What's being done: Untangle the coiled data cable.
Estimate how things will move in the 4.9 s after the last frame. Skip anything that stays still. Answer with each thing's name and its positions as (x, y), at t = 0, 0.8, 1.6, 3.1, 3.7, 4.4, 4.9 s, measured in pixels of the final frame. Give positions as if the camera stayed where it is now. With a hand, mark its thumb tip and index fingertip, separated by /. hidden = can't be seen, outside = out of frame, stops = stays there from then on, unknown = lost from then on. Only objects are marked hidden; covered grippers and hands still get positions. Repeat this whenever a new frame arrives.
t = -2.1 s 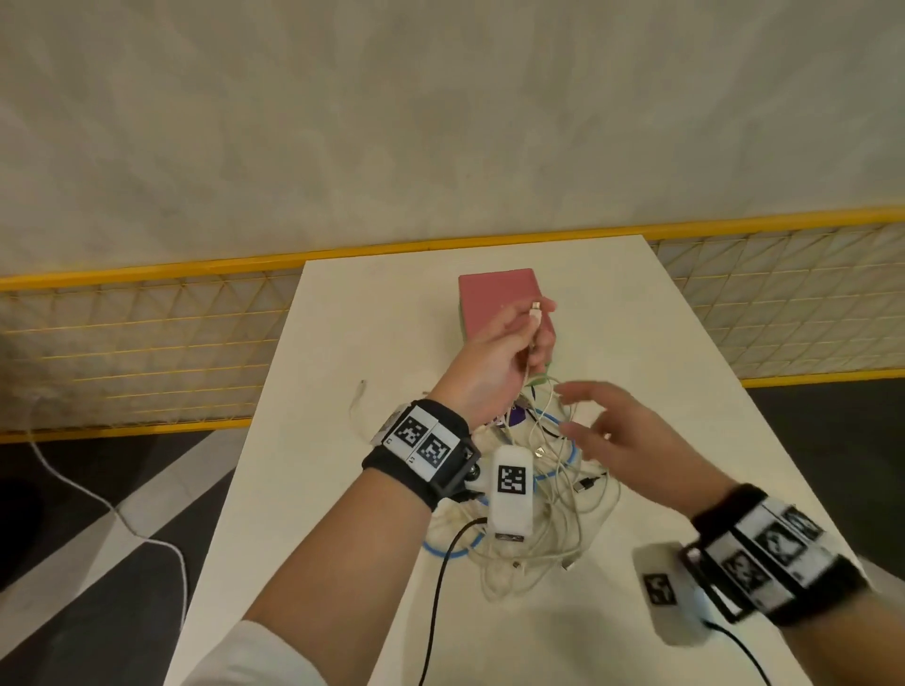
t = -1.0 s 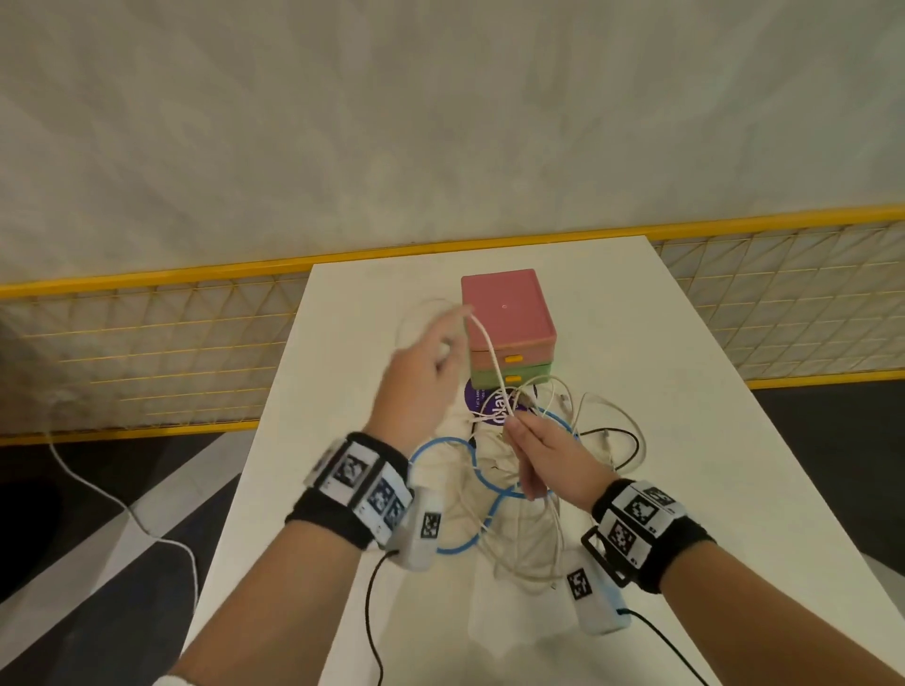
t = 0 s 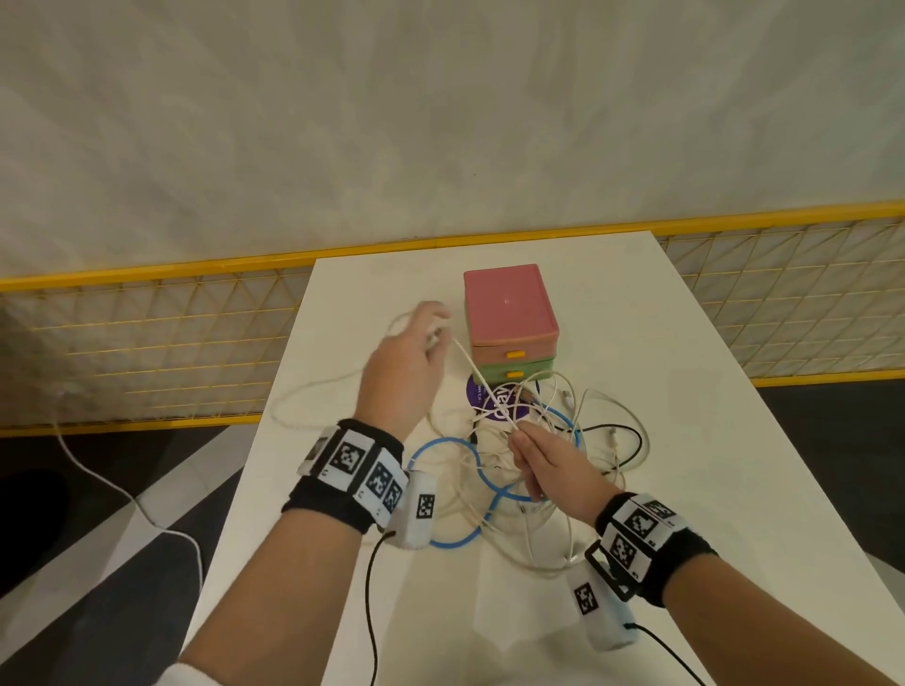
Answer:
white data cable: (396, 328) (396, 340) (327, 361) hidden (374, 376) (369, 401) (365, 418)
white data cable: hidden hidden (493, 400) (459, 412) (488, 377) (452, 361) (450, 365)
left hand: (453, 325)/(453, 317) (465, 339)/(452, 349) (404, 340)/(412, 345) (427, 280)/(429, 310) (482, 351)/(488, 308) (510, 387)/(479, 397) (516, 386)/(489, 395)
right hand: (515, 430)/(520, 461) (521, 447)/(521, 472) (512, 411)/(500, 416) (506, 419)/(508, 444) (510, 413)/(516, 443) (513, 409)/(511, 436) (512, 413)/(502, 434)

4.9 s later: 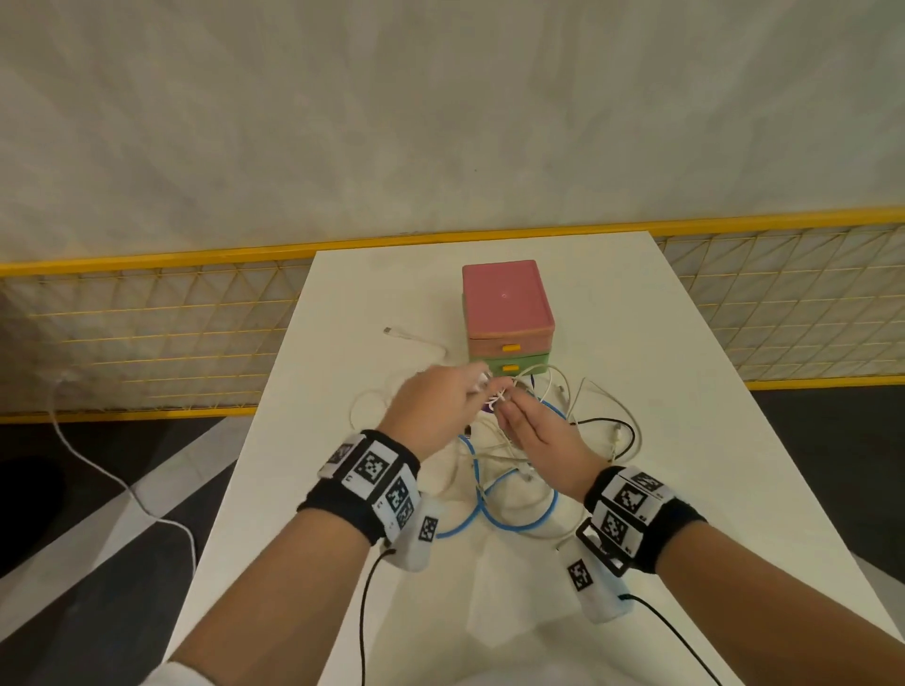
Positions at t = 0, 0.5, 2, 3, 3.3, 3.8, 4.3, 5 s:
black cable: (618, 420) (618, 420) (607, 421) (480, 370) (483, 388) (458, 378) (492, 369) (389, 305)
white data cable: (361, 403) (351, 395) (335, 395) (362, 370) (383, 370) hidden hidden hidden
white data cable: (445, 354) (446, 357) (412, 341) (404, 330) stops
left hand: (509, 375)/(483, 385) (497, 381)/(482, 384) (403, 357)/(402, 378) (471, 336)/(480, 350) (483, 332)/(485, 357) (463, 281)/(478, 302) (491, 349)/(477, 370) (477, 337)/(458, 348)
right hand: (505, 402)/(495, 423) (512, 417)/(510, 439) (470, 429)/(457, 430) (485, 378)/(472, 371) (484, 371)/(473, 382) (486, 395)/(483, 414) (504, 377)/(506, 398) (493, 370)/(493, 391)

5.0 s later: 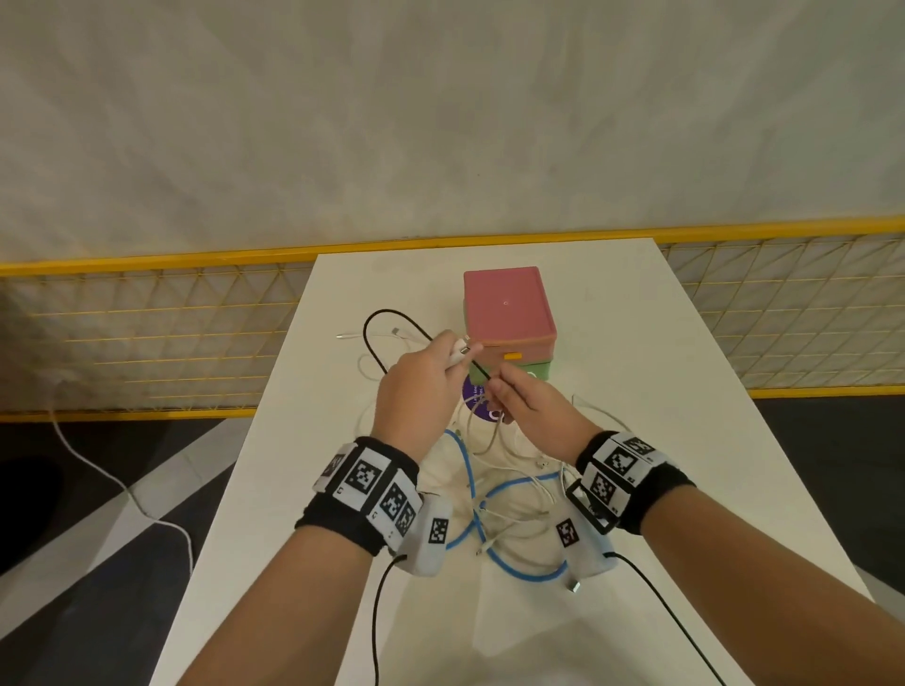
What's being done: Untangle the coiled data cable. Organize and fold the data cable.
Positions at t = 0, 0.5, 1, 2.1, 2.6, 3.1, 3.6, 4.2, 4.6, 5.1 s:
black cable: (389, 313) (381, 338) (369, 374) (418, 409) (457, 391) (444, 393) (394, 399) (369, 387) (389, 408) (381, 408)
white data cable: (410, 337) (423, 343) (430, 348) (441, 349) (438, 349) stops
thin white cable: hidden (531, 494) (570, 484) (542, 445) (500, 387) (511, 354) (531, 392) (519, 380) (539, 399) (538, 405)
left hand: (477, 347)/(459, 358) (499, 386)/(472, 396) (466, 381)/(458, 372) (543, 376)/(550, 393) (440, 276)/(450, 325) (461, 308)/(454, 345) (510, 374)/(503, 372) (478, 357)/(484, 345) (515, 387)/(520, 380) (517, 397)/(516, 388)
right hand: (494, 380)/(494, 402) (495, 401)/(488, 413) (572, 555)/(576, 558) (544, 405)/(539, 416) (542, 420)/(545, 443) (565, 403)/(565, 424) (547, 408)/(545, 431) stops

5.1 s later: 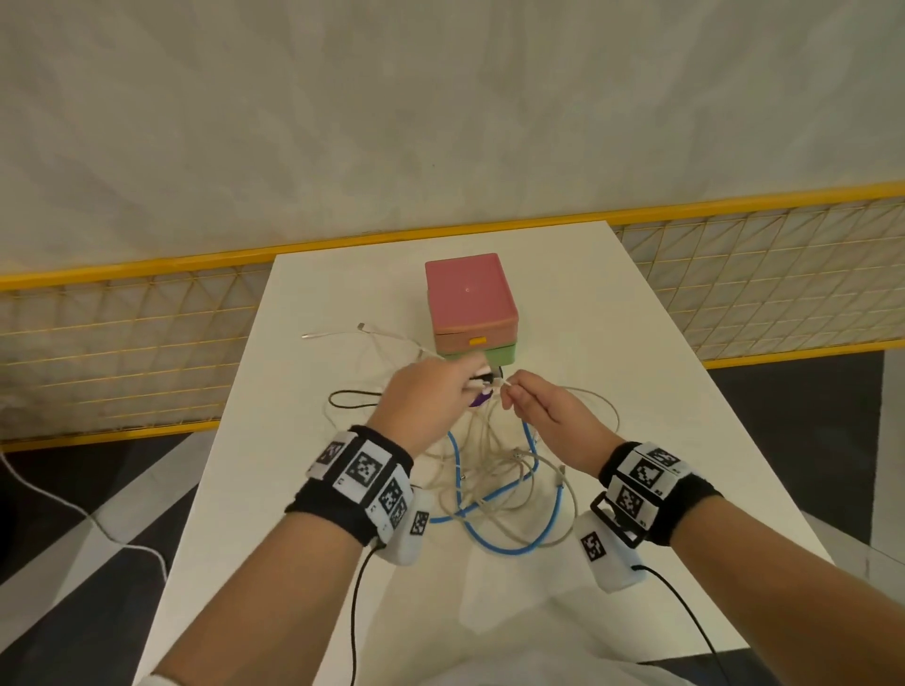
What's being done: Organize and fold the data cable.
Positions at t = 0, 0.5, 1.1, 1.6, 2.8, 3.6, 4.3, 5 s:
black cable: (348, 397) (355, 406) (349, 382) (354, 386) (336, 420) (362, 409) (397, 396) (344, 403)
thin white cable: (502, 382) (493, 305) (497, 357) (441, 337) (296, 418) (289, 330) (283, 331) (281, 332)
thick off-white cable: (502, 509) (502, 509) (502, 509) (502, 509) (514, 484) (488, 441) (505, 465) (502, 456)
left hand: (481, 376)/(480, 368) (507, 353)/(466, 268) (489, 352)/(496, 333) (482, 363)/(489, 356) (435, 344)/(420, 348) (479, 332)/(481, 346) (471, 315)/(458, 320) (489, 341)/(473, 351)
right hand: (514, 389)/(511, 410) (518, 384)/(507, 396) (530, 382)/(508, 390) (520, 385)/(507, 401) (535, 445)/(533, 447) (488, 371)/(488, 381) (515, 373)/(522, 397) (484, 365)/(481, 390)

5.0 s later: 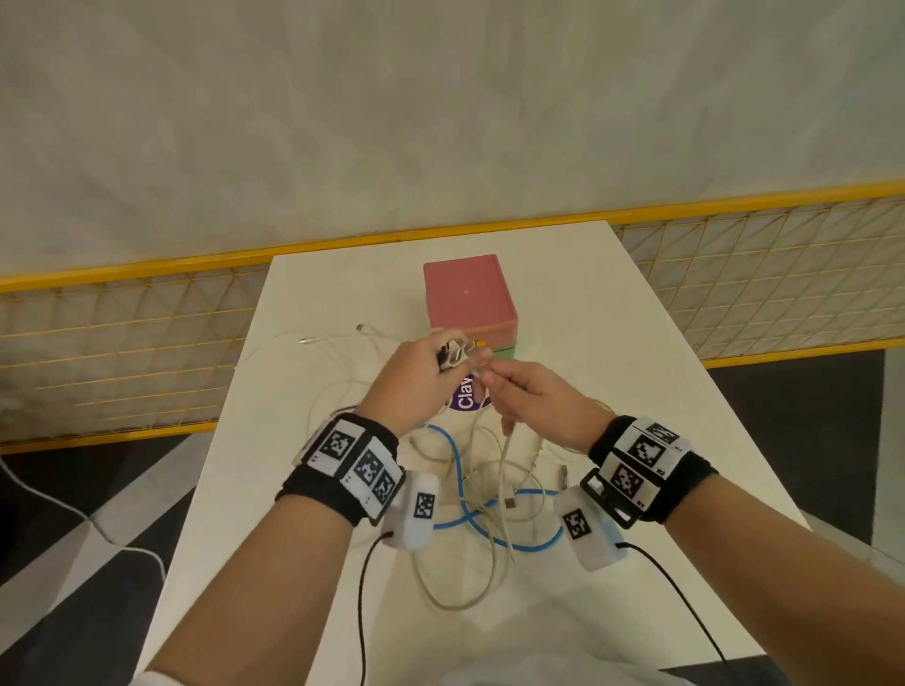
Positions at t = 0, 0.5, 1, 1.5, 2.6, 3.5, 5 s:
blue cable: (470, 509) (470, 509) (470, 509) (470, 509) (470, 509) (505, 433) (450, 446)
black cable: (341, 412) (340, 404) (345, 405) (345, 411) (411, 393) (301, 425) (376, 409)
thick off-white cable: (502, 467) (499, 456) (466, 401) (393, 334) (471, 340) (362, 324) hidden
left hand: (488, 348)/(472, 357) (482, 345)/(452, 363) (480, 364)/(468, 381) (486, 355)/(485, 343) (421, 331)/(434, 321) (441, 320)/(426, 330) (458, 301)/(449, 319)
right hand: (483, 372)/(480, 396) (472, 367)/(469, 389) (487, 374)/(485, 402) (496, 371)/(495, 395) (516, 378)/(508, 399) (575, 451)/(569, 431) (499, 388)/(510, 418)

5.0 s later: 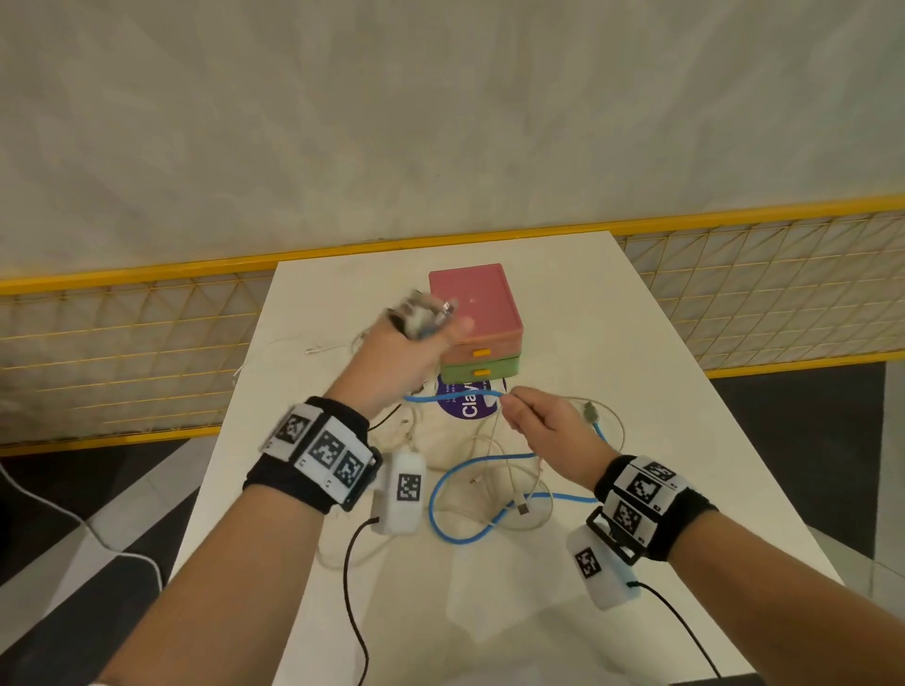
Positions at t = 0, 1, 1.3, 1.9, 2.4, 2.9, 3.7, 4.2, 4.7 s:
blue cable: (474, 460) (467, 341) (487, 345) (487, 345) (472, 364) (398, 337) (349, 344) (366, 329) (388, 348)
black cable: (385, 417) (394, 406) (392, 408) (388, 411) hidden hidden (366, 424) (378, 419) (391, 412)
thick off-white cable: hidden (291, 372) (314, 374) (288, 371) (294, 383) (358, 344) (354, 334) (356, 338) (362, 345)
white cable with green-marked plug: (454, 465) (454, 465) (454, 465) (454, 465) (454, 465) (454, 465) (407, 454) (426, 451) (458, 386)
left hand: (468, 311)/(458, 328) (411, 291)/(410, 301) (449, 307)/(439, 321) (411, 298)/(404, 298) (413, 342)/(423, 325) (446, 389)/(440, 375) (379, 372)/(355, 394) (416, 345)/(419, 366) (322, 269)/(317, 298)
right hand: (506, 397)/(517, 428) (503, 379)/(508, 408) (509, 378)/(509, 405) (528, 387)/(526, 410) (511, 400)/(505, 418) (482, 396)/(471, 377) (424, 445)/(432, 441) (423, 391)/(418, 383) (506, 403)/(516, 428)

